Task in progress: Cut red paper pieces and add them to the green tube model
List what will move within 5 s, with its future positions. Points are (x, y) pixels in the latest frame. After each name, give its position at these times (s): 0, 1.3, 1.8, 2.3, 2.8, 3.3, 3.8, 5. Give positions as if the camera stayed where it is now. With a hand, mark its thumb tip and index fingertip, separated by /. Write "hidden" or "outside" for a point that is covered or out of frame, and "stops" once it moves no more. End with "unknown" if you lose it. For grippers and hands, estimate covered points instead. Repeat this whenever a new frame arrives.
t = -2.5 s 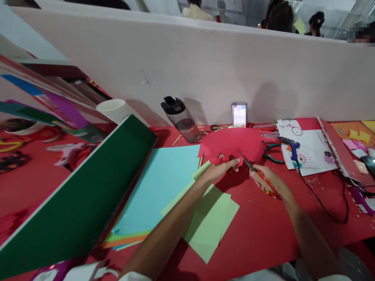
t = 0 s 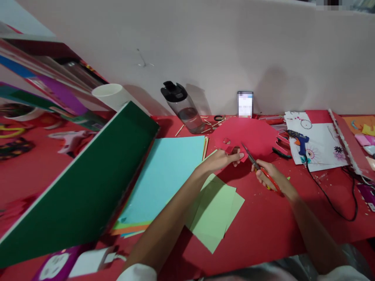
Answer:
red paper sheet: (245, 137) (248, 136) (249, 137) (253, 137) (252, 138) (251, 142) (239, 148) (221, 181)
scissors with red and yellow handles: (256, 165) (258, 166) (259, 164) (260, 164) (258, 169) (276, 182) (283, 193) (283, 192)
left hand: (246, 155)/(237, 161) (246, 149)/(237, 149) (246, 144)/(237, 149) (247, 149)/(246, 141) (243, 152)/(243, 144) (243, 153)/(244, 145) (232, 140)/(230, 138) (219, 150)/(223, 148)
right hand: (252, 170)/(253, 173) (251, 171)/(256, 174) (252, 168)/(255, 172) (253, 166)/(254, 171) (251, 171)/(256, 176) (272, 201)/(271, 189) (287, 198)/(280, 185) (285, 146)/(283, 146)

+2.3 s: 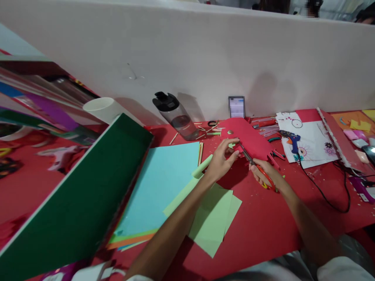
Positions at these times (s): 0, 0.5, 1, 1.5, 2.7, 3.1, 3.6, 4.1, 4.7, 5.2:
red paper sheet: (246, 139) (245, 140) (246, 144) (233, 152) (215, 186) (215, 185) (204, 206) (207, 210) (206, 209) (237, 185)
scissors with red and yellow handles: (254, 164) (252, 169) (267, 180) (278, 190) stops
thin wooden sticks: hidden (262, 124) (262, 124) (262, 124) (262, 124) (259, 132) (253, 129) (243, 120) (185, 141) (186, 141)
left hand: (240, 151)/(239, 143) (236, 154)/(237, 146) (236, 155)/(237, 147) (224, 143)/(223, 141) (210, 153)/(215, 151) (210, 155)/(216, 153) (216, 179)/(225, 185) (219, 186)/(230, 195) (214, 196)/(225, 206) (220, 155)/(226, 149)
right hand: (247, 167)/(249, 171) (246, 172)/(252, 177) (267, 198)/(266, 188) (283, 195)/(276, 184) (279, 145)/(277, 145) (273, 138)/(270, 135) (263, 133)/(262, 132) (259, 126)/(256, 129) (204, 133)/(203, 135) (278, 143)/(258, 145)

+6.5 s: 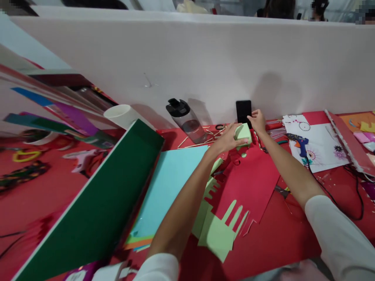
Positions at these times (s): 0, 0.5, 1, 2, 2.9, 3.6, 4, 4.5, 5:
red paper sheet: (249, 181) (249, 181) (249, 181) (249, 181) (249, 184) (252, 170) (247, 155) (248, 152) (250, 152)
scissors with red and yellow handles: (285, 193) (285, 193) (285, 193) (285, 193) (286, 194) (299, 192) (281, 186) (254, 178) (244, 170)
left hand: (248, 141)/(243, 126) (248, 144)/(243, 127) (241, 146)/(239, 129) (243, 145)/(241, 127) (234, 167)/(232, 164) (235, 148)/(235, 148) (233, 143)/(235, 141) (235, 148)/(236, 145) (234, 146)/(234, 146)
right hand: (248, 117)/(251, 114) (248, 117)/(250, 115) (246, 128)/(249, 117) (245, 126)/(249, 116) (296, 207)/(284, 188) (305, 208)/(295, 189) unknown

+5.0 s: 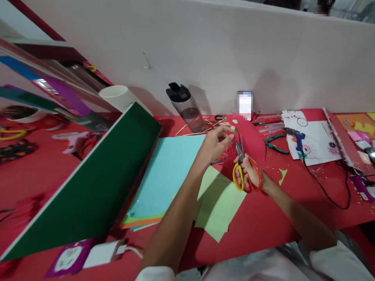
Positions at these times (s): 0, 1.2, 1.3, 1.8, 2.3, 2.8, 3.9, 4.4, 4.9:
red paper sheet: (249, 140) (249, 142) (249, 142) (249, 142) (251, 143) (250, 144) (251, 144) (252, 143) (257, 140)
scissors with red and yellow handles: (242, 158) (242, 153) (242, 153) (243, 154) (244, 155) (246, 156) (248, 157) (250, 154) (252, 151)
left hand: (234, 135)/(234, 135) (236, 137)/(235, 136) (236, 137)/(235, 136) (237, 137)/(235, 136) (237, 139)/(232, 136) (237, 139)/(232, 138) (239, 142)/(233, 142) (240, 141)/(233, 139) (251, 141)/(244, 146)

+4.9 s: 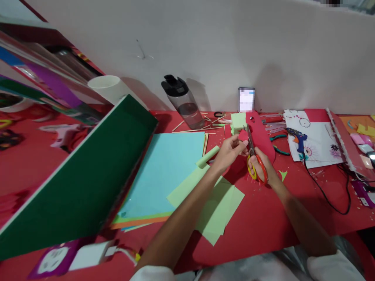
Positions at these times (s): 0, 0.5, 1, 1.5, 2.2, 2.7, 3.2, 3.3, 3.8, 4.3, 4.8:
left hand: (252, 141)/(244, 146) (246, 137)/(245, 148) (246, 138)/(243, 148) (246, 138)/(243, 149) (246, 138)/(242, 149) (246, 141)/(241, 151) (246, 141)/(241, 150) (246, 141)/(242, 150) (244, 145)/(240, 153) stops
right hand: (248, 156)/(248, 159) (244, 161)/(248, 161) (247, 162)/(247, 159) (247, 161)/(249, 159) (248, 160)/(250, 159) (248, 162)/(250, 159) (248, 160)/(250, 160) (248, 159)/(250, 161) (250, 163)/(250, 160) stops

